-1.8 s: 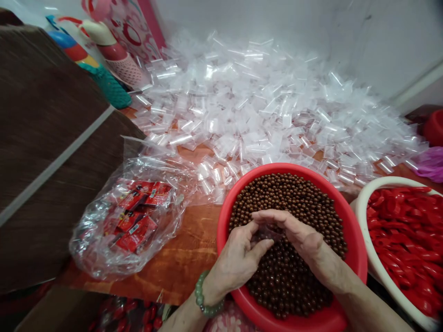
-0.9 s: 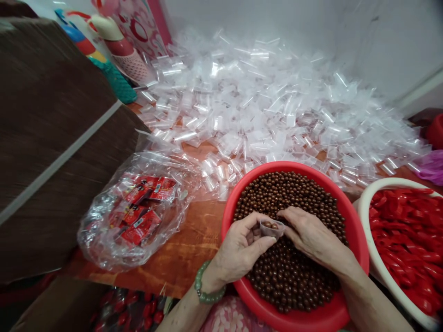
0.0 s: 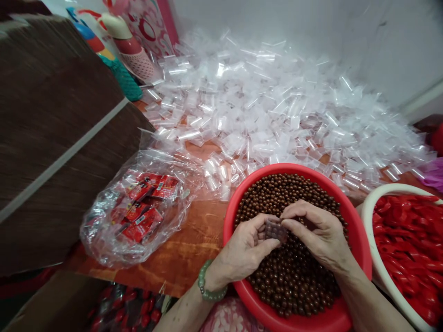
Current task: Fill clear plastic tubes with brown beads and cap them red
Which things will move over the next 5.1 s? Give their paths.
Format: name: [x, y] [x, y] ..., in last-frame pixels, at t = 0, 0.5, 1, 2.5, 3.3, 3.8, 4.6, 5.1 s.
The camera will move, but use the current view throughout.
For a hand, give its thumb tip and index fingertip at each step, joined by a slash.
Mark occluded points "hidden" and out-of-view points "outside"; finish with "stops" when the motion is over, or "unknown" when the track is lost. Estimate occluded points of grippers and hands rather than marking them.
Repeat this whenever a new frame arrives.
clear plastic tube: [275, 231] [276, 231] [275, 228] [274, 231] [269, 224] [272, 226] stops
left hand: [283, 243]/[286, 228] [277, 230]/[286, 220] [283, 237]/[283, 218] [281, 245]/[286, 229] [276, 231]/[270, 219] [273, 236]/[276, 217] [273, 239]/[282, 222] [275, 239]/[274, 232]
right hand: [288, 220]/[287, 223] [288, 225]/[275, 223] [288, 232]/[279, 224] [286, 234]/[282, 234] [285, 233]/[278, 214] [284, 233]/[276, 220] [280, 234]/[283, 236] [289, 217]/[285, 217]

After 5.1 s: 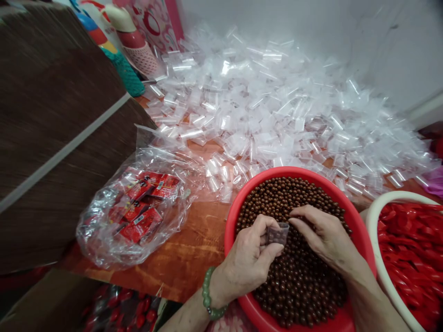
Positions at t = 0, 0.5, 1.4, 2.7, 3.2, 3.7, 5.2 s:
clear plastic tube: [277, 234] [277, 235] [275, 237] [271, 230] [280, 237] [280, 235] [267, 226]
red plastic cap: hidden hidden hidden hidden hidden [373, 233] [271, 217]
left hand: [279, 246]/[278, 238] [279, 249]/[275, 236] [283, 249]/[273, 231] [283, 235]/[271, 215] [293, 260]/[287, 228] [287, 248]/[290, 229] [271, 228]/[275, 231]
right hand: [293, 222]/[289, 222] [292, 249]/[281, 256] [280, 232]/[273, 230] [376, 221]/[377, 219] [369, 239]/[365, 233] [378, 240]/[367, 215] [271, 240]/[265, 212]

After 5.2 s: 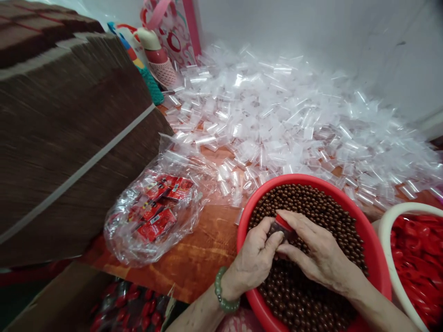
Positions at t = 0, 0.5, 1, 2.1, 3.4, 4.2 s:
clear plastic tube: [279, 231] [276, 233] [275, 229] [275, 234] [104, 300] hidden
red plastic cap: hidden hidden [304, 226] [281, 225] hidden hidden
left hand: [284, 232]/[286, 236] [281, 238]/[285, 242] [280, 227]/[285, 227] [286, 236]/[288, 239] [134, 285]/[139, 275] [203, 181]/[208, 175]
right hand: [284, 245]/[278, 217] [287, 233]/[276, 228] [302, 233]/[300, 208] [278, 245]/[278, 211] [275, 251]/[267, 231] [276, 239]/[270, 227]

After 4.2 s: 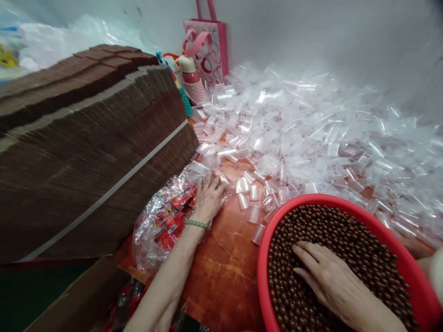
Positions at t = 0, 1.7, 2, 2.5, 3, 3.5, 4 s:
clear plastic tube: hidden hidden hidden [250, 210] [235, 217] [301, 258] [296, 251]
clear plastic tube: hidden hidden hidden [259, 219] [248, 237] [324, 264] [319, 257]
left hand: [224, 192]/[228, 186] [224, 199]/[225, 201] [255, 194]/[254, 185] [253, 217]/[260, 208] [244, 218]/[238, 200] [303, 262]/[311, 241] [296, 256]/[305, 241]
right hand: [301, 265]/[292, 250] [304, 269]/[293, 253] [302, 261]/[295, 246] [305, 262]/[299, 250] [330, 273]/[317, 249] [327, 260]/[312, 244] [336, 270]/[313, 248]

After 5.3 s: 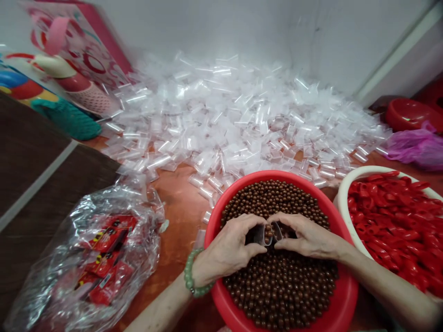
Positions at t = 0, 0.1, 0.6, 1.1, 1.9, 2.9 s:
clear plastic tube: [259, 235] [261, 234] [249, 229] [243, 227] [259, 237] [258, 249]
clear plastic tube: [279, 231] [278, 231] [284, 227] [282, 225] [279, 223] [277, 247]
left hand: [263, 247]/[269, 229] [265, 249]/[268, 226] [254, 245]/[255, 221] [249, 240]/[246, 216] [269, 254]/[266, 232] [270, 264]/[274, 238]
right hand: [276, 245]/[266, 230] [276, 245]/[265, 225] [284, 235]/[278, 228] [268, 248]/[254, 242] [288, 227]/[277, 210] [270, 257]/[265, 241]

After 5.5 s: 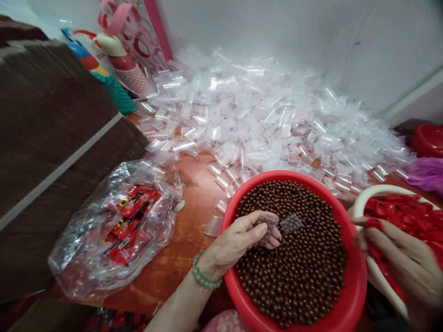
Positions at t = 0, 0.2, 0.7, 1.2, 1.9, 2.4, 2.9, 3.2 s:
clear plastic tube: [267, 222] [265, 225] [255, 216] [251, 210] [265, 226] [263, 224] [263, 225] [262, 228]
red plastic cap: [372, 225] [308, 196] [274, 211] [259, 227] [276, 210] [268, 211] [268, 212] [266, 218]
red plastic cap: hidden [311, 222] [269, 226] hidden hidden hidden hidden hidden
left hand: [269, 227]/[278, 221] [276, 234]/[278, 227] [269, 225]/[268, 215] [268, 218]/[265, 209] [274, 231]/[276, 224] [276, 231]/[275, 232] [275, 233]/[270, 239] [276, 233]/[272, 238]
right hand: [349, 227]/[338, 224] [302, 200]/[298, 207] [269, 213]/[260, 202] [268, 234]/[259, 221] [281, 211]/[274, 203] [273, 213]/[269, 208] [272, 216]/[270, 216] [273, 224]/[267, 223]

